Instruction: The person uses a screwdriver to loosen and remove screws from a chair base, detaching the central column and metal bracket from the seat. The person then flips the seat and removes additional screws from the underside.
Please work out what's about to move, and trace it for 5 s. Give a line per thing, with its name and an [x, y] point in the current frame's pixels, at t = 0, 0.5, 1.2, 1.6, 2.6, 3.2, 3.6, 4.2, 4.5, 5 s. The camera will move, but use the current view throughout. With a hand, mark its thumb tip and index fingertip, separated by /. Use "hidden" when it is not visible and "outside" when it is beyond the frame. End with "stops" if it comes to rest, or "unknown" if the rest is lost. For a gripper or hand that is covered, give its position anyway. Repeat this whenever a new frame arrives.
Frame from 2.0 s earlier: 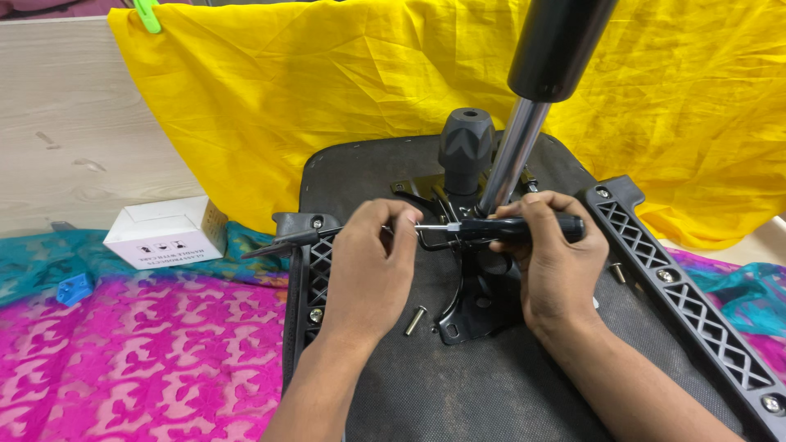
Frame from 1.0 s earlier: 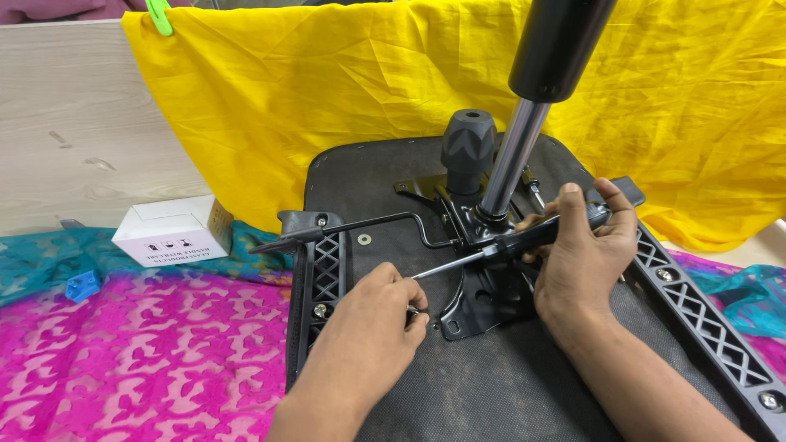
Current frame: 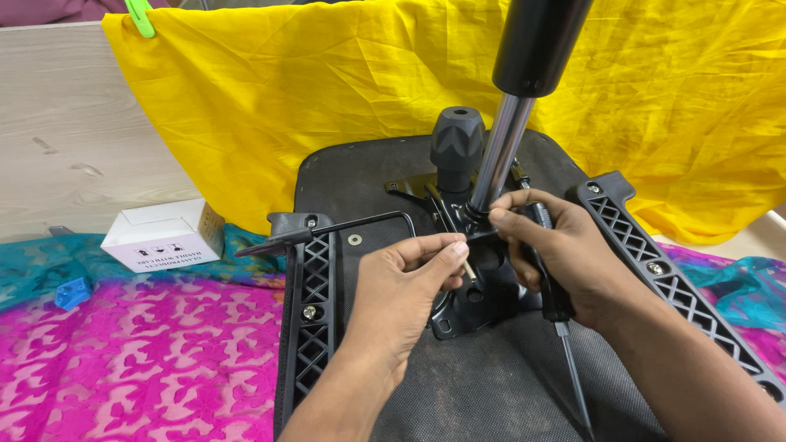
black-handled screwdriver: [559, 313] [574, 342] [592, 347] [593, 345] [654, 316] [659, 317] [653, 310] [554, 252] stops
silver screw: [468, 268] [489, 276] [520, 289] [513, 282] [575, 272] hidden hidden hidden hidden hidden
left hand: [463, 248]/[466, 246] [469, 242]/[485, 252] [500, 259]/[453, 214] [505, 262]/[474, 215] [451, 250]/[442, 244] [452, 274]/[435, 265] [449, 291]/[425, 286] [454, 303]/[447, 277] [440, 290]/[439, 279] [378, 215]/[390, 237]
right hand: [499, 215]/[495, 219] [478, 249]/[469, 254] [496, 253]/[500, 274] [512, 260]/[510, 280] [563, 249]/[574, 267] [572, 251]/[607, 273] [554, 242]/[570, 236] [520, 247]/[531, 240] [510, 243]/[524, 239] [509, 247]/[523, 250]

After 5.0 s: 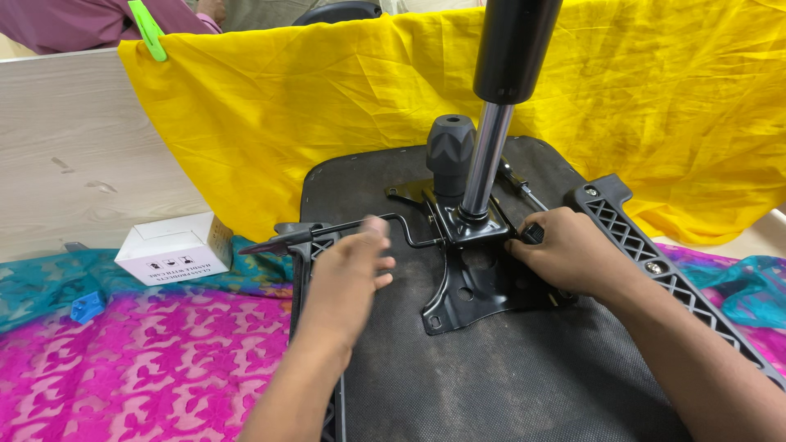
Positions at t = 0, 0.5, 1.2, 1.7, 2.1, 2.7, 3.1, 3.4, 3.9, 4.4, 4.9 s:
black-handled screwdriver: [545, 248] [544, 248] [531, 237] [529, 223] [532, 219] [565, 252] [564, 249] [578, 244] [551, 233] [539, 221] [542, 217]
chair base with column and metal bracket: [472, 220] [472, 218] [465, 207] [465, 193] [468, 186] [468, 182] [467, 181] [468, 181] [468, 180] [470, 190] [464, 196]
left hand: [376, 218]/[390, 240] [249, 223]/[292, 231] [258, 235]/[283, 221] [263, 189]/[298, 186] [250, 151]/[306, 171] [431, 233]/[394, 189] [434, 215]/[390, 186] [455, 170]/[418, 147] [502, 117]/[488, 133] [495, 112]/[482, 140] [492, 113]/[476, 162]
right hand: [507, 247]/[521, 250] [503, 247]/[518, 240] [501, 234]/[506, 226] [495, 222]/[508, 218] [496, 218]/[506, 220] [492, 215]/[503, 223] [485, 210]/[504, 222] [504, 184]/[504, 212] [507, 203]/[528, 164] [508, 212]/[524, 181] [508, 200]/[531, 167]

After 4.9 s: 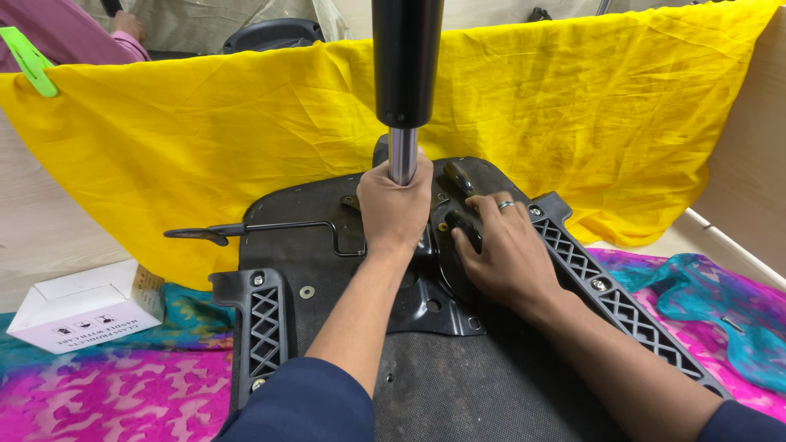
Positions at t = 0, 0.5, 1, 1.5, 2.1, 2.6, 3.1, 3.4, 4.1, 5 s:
chair base with column and metal bracket: [403, 241] [392, 249] [408, 251] [404, 251] [399, 253] [405, 253] [406, 259] [409, 271] [406, 388] outside
left hand: [427, 150]/[416, 199] [408, 162]/[411, 202] [444, 168]/[408, 181] [291, 292]/[269, 297] [298, 346]/[235, 348] [327, 363]/[226, 334] [325, 355]/[234, 333] [319, 347]/[236, 323] outside outside
right hand: [454, 233]/[474, 198] [397, 274]/[396, 209] [382, 229]/[395, 177] [364, 185]/[382, 229] [372, 173]/[384, 212] [379, 167]/[392, 208] [378, 160]/[391, 200] [375, 167]/[390, 211] [358, 224]/[380, 287] [176, 303]/[202, 379]

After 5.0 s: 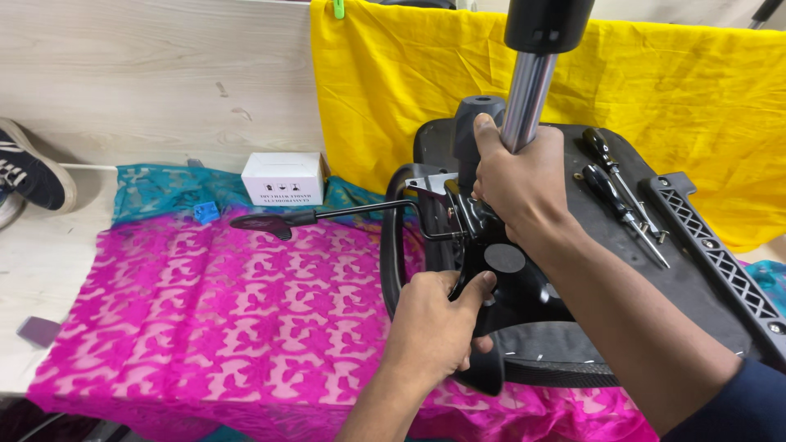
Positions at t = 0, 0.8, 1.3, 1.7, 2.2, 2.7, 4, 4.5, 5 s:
chair base with column and metal bracket: [494, 221] [349, 228] [325, 223] [310, 211] [278, 214] [264, 220] [236, 222] [240, 234] [251, 245]
left hand: [494, 273]/[489, 308] [366, 283]/[360, 319] [345, 279]/[342, 306] [326, 267]/[323, 296] [305, 271]/[292, 300] [292, 274]/[283, 299] [264, 267]/[257, 285] [263, 274]/[259, 296] [266, 284]/[264, 302]
right hand: [478, 114]/[485, 156] [371, 134]/[368, 176] [351, 143]/[351, 181] [354, 147]/[347, 184] [320, 171]/[318, 200] [307, 181]/[304, 210] [277, 185]/[279, 207] [273, 194]/[277, 213] [277, 206]/[282, 229]

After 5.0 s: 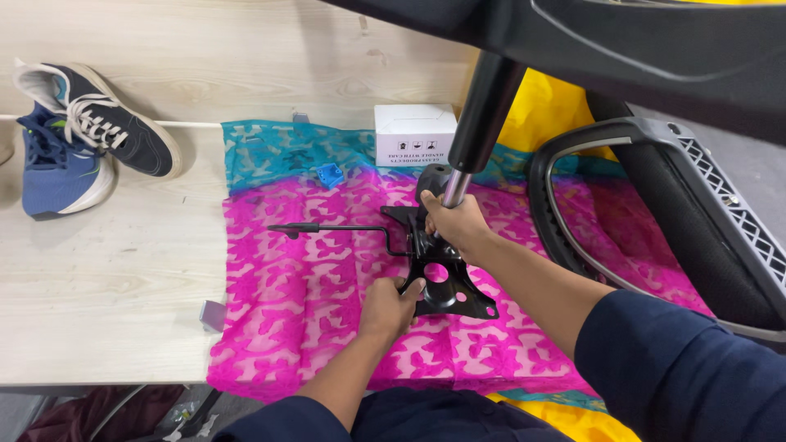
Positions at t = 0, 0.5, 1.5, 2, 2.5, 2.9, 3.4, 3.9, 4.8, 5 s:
chair base with column and metal bracket: [437, 242] [437, 247] [442, 251] [439, 255] [438, 256] [439, 270] [430, 271] stops
left hand: [423, 281]/[417, 300] [424, 282]/[416, 305] [414, 285]/[417, 301] [405, 288]/[406, 300] [399, 300]/[381, 308] [407, 327]/[383, 325] [393, 325]/[364, 322] [393, 312]/[384, 307] [570, 344]/[558, 331] [588, 339]/[577, 325]
right hand: [424, 194]/[432, 219] [417, 206]/[426, 222] [462, 273]/[473, 248] [496, 300]/[481, 313] [486, 309]/[476, 319] [480, 324]/[473, 341] [466, 339]/[458, 340] [474, 344]/[464, 351] [623, 359]/[609, 354] [651, 355]/[637, 353]

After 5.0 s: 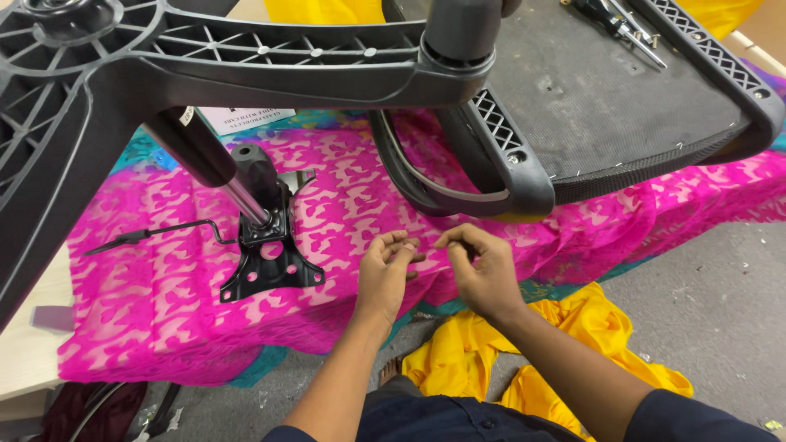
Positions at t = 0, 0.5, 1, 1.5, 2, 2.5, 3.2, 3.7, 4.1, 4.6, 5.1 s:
black-handled screwdriver: [618, 27] [618, 27] [618, 27] [618, 27] [618, 27] [617, 33] [603, 43] [561, 52] [530, 3] outside outside
left hand: [409, 244]/[407, 236] [423, 217]/[437, 220] [469, 155]/[461, 155] [501, 123]/[468, 105] [473, 100]/[436, 81] [463, 90]/[429, 82] [472, 87]/[452, 82] [468, 86]/[448, 81] [462, 91]/[438, 85] stops
right hand: [452, 245]/[442, 246] [459, 247]/[450, 248] [539, 233]/[527, 236] [605, 156]/[598, 159] [568, 112]/[563, 104] [582, 43]/[597, 6] [561, 41]/outside [529, 18]/outside outside outside outside

